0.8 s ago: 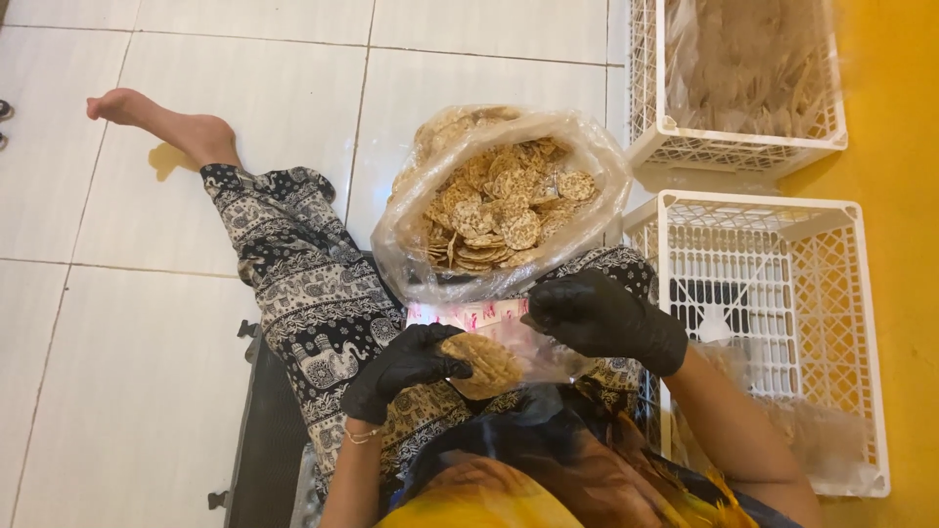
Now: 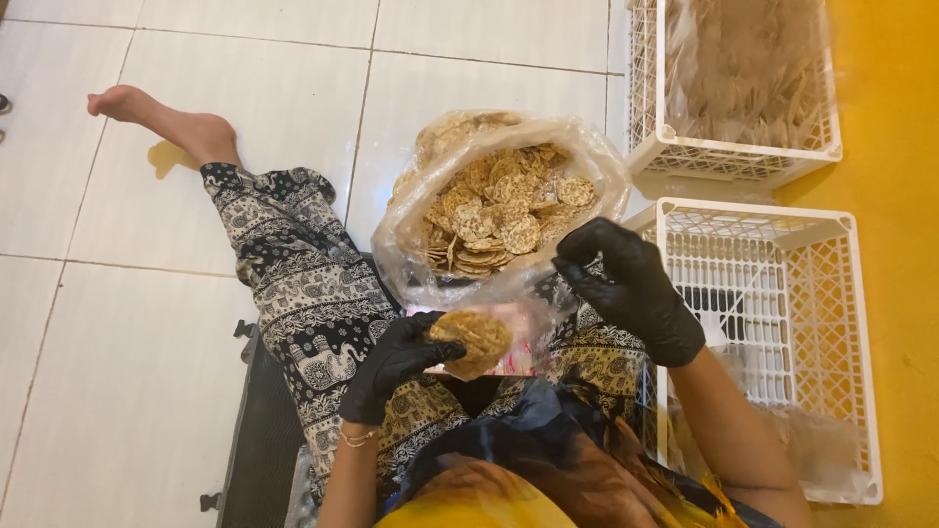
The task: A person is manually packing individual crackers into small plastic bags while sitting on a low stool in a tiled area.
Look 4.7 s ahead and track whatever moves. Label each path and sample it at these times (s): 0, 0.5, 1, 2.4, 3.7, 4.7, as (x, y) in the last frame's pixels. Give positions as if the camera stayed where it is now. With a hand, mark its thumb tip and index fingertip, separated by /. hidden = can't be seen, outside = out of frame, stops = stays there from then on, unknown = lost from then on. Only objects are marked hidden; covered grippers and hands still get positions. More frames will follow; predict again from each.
stack of round crackers: (471, 343) (481, 317) (472, 313) (455, 314) (463, 319) (521, 302)
small clear plastic bag: (516, 323) (511, 300) (501, 292) (469, 276) (487, 280) (545, 293)
left hand: (468, 360)/(469, 326) (475, 341)/(468, 304) (466, 336)/(456, 303) (459, 328)/(446, 300) (474, 335)/(459, 303) (525, 328)/(515, 292)
right hand: (558, 262)/(558, 256) (530, 261)/(537, 250) (529, 285)/(530, 246) (561, 239)/(560, 215) (546, 255)/(545, 246) (558, 307)/(531, 277)

